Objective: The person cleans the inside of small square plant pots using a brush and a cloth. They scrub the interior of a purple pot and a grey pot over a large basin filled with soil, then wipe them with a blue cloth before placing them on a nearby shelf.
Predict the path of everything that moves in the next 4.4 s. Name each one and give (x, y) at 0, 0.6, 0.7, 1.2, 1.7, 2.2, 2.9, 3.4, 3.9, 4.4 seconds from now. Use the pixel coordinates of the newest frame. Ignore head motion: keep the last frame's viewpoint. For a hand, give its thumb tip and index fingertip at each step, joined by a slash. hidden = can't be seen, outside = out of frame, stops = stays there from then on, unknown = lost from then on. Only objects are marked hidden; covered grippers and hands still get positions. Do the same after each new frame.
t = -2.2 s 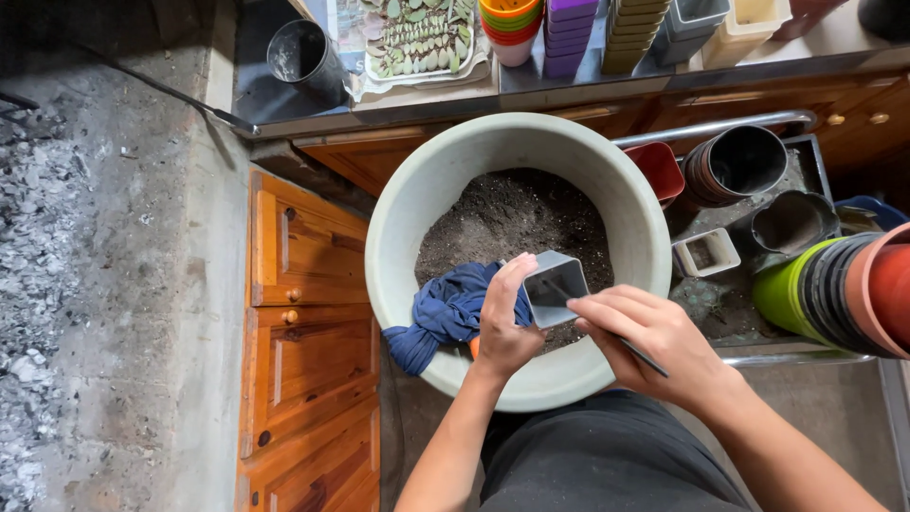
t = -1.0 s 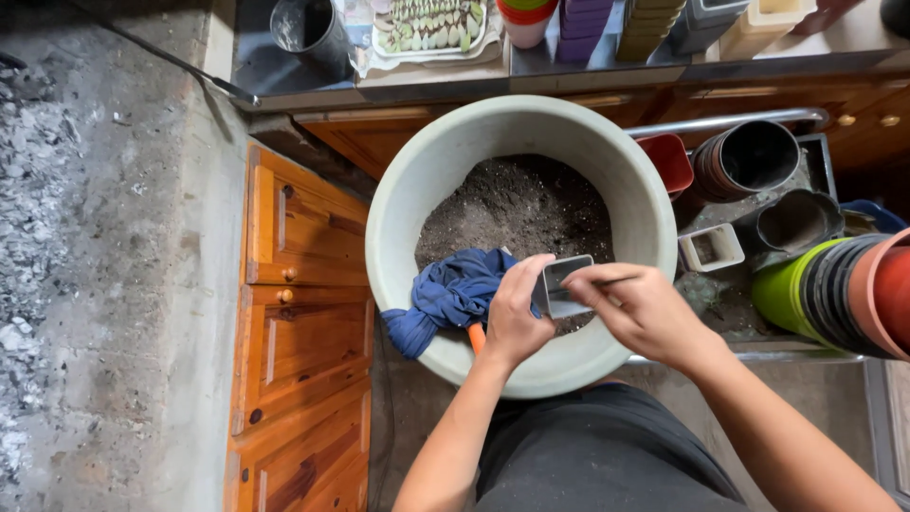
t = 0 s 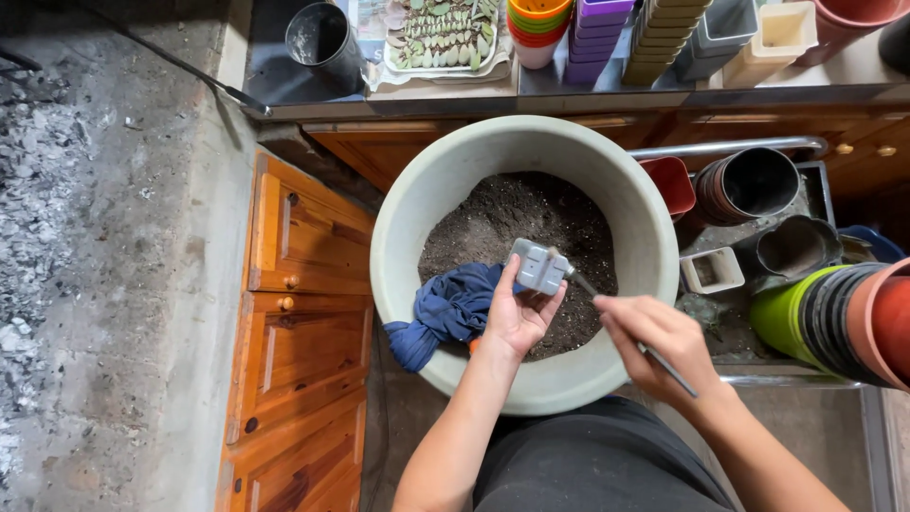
small grey square pot: (537, 267) (533, 268) (536, 269) (487, 256) (436, 281) (453, 297) (466, 296) (475, 300) (465, 290) (475, 297)
thin black-handled paintbrush: (626, 327) (637, 321) (630, 333) (605, 303) (607, 288) stops
blue cloth: (448, 309) (448, 309) (448, 309) (448, 309) (480, 306) (479, 289) (436, 299) (434, 303) (486, 274) (442, 292)
left hand: (513, 252)/(540, 277) (511, 254)/(531, 279) (517, 256)/(532, 280) (505, 266)/(451, 249) (468, 301)/(415, 277) (479, 319)/(446, 288) (492, 310)/(449, 287) (492, 331)/(466, 278) (493, 302)/(439, 285) (496, 326)/(461, 276)
right hand: (605, 313)/(593, 306) (614, 309)/(602, 304) (600, 317)/(589, 314) (606, 302)/(596, 302) (509, 316)/(518, 301) (487, 299)/(477, 290) (458, 331)/(476, 265) (490, 335)/(484, 273) (492, 299)/(493, 268) (493, 334)/(485, 263)

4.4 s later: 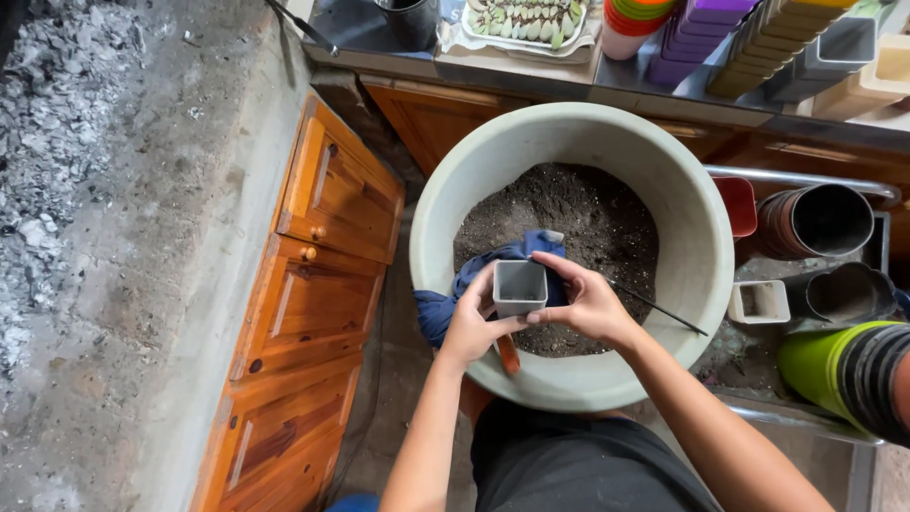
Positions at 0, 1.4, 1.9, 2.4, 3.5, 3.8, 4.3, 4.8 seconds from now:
small grey square pot: (519, 287) (627, 263) (698, 242) (697, 238) (886, 19) (847, 44) stops
blue cloth: (483, 276) (505, 296) stops
left hand: (537, 321)/(508, 264) (565, 323)/(545, 282) (457, 291)/(437, 279) (457, 295)/(444, 282) (446, 294)/(445, 291) stops
right hand: (531, 328)/(535, 255) (652, 256)/(637, 228) (694, 246)/(722, 216) (696, 243)/(719, 202) (823, 44)/(902, 54) (796, 57)/(900, 51) outside/(900, 164) (728, 324)/(803, 327)

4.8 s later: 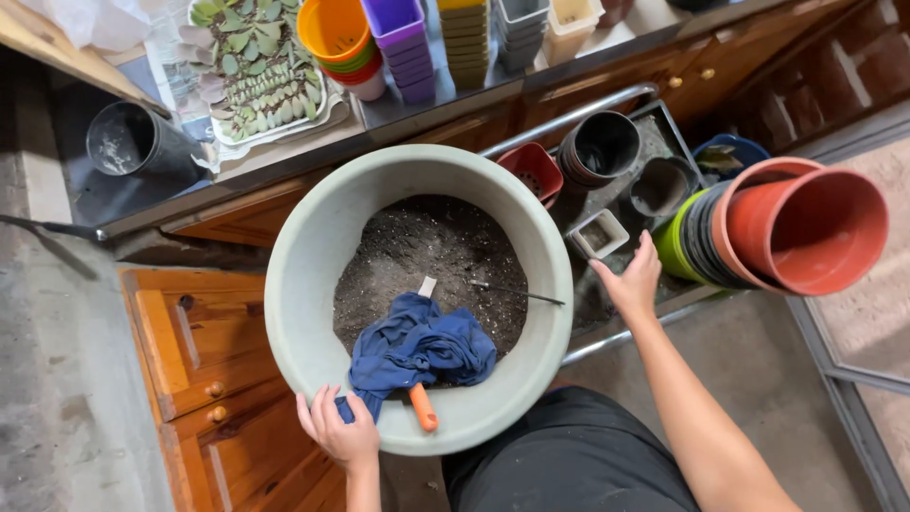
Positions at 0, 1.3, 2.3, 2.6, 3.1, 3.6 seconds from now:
small grey square pot: hidden (586, 332) (422, 347) (438, 336) (443, 336) (456, 339)
thin black-handled paintbrush: (516, 292) (516, 292) (528, 259) (555, 286) (517, 370) (504, 363)
left hand: (345, 395)/(336, 388) (520, 369)/(481, 309) (441, 357)/(388, 336) (453, 347)/(406, 324) (467, 348)/(408, 331) (477, 357)/(422, 338)
right hand: (593, 262)/(646, 231) (591, 363)/(590, 302) (561, 290)/(535, 280) (577, 278)/(567, 278) (503, 366)/(495, 355) (489, 366)/(481, 353)

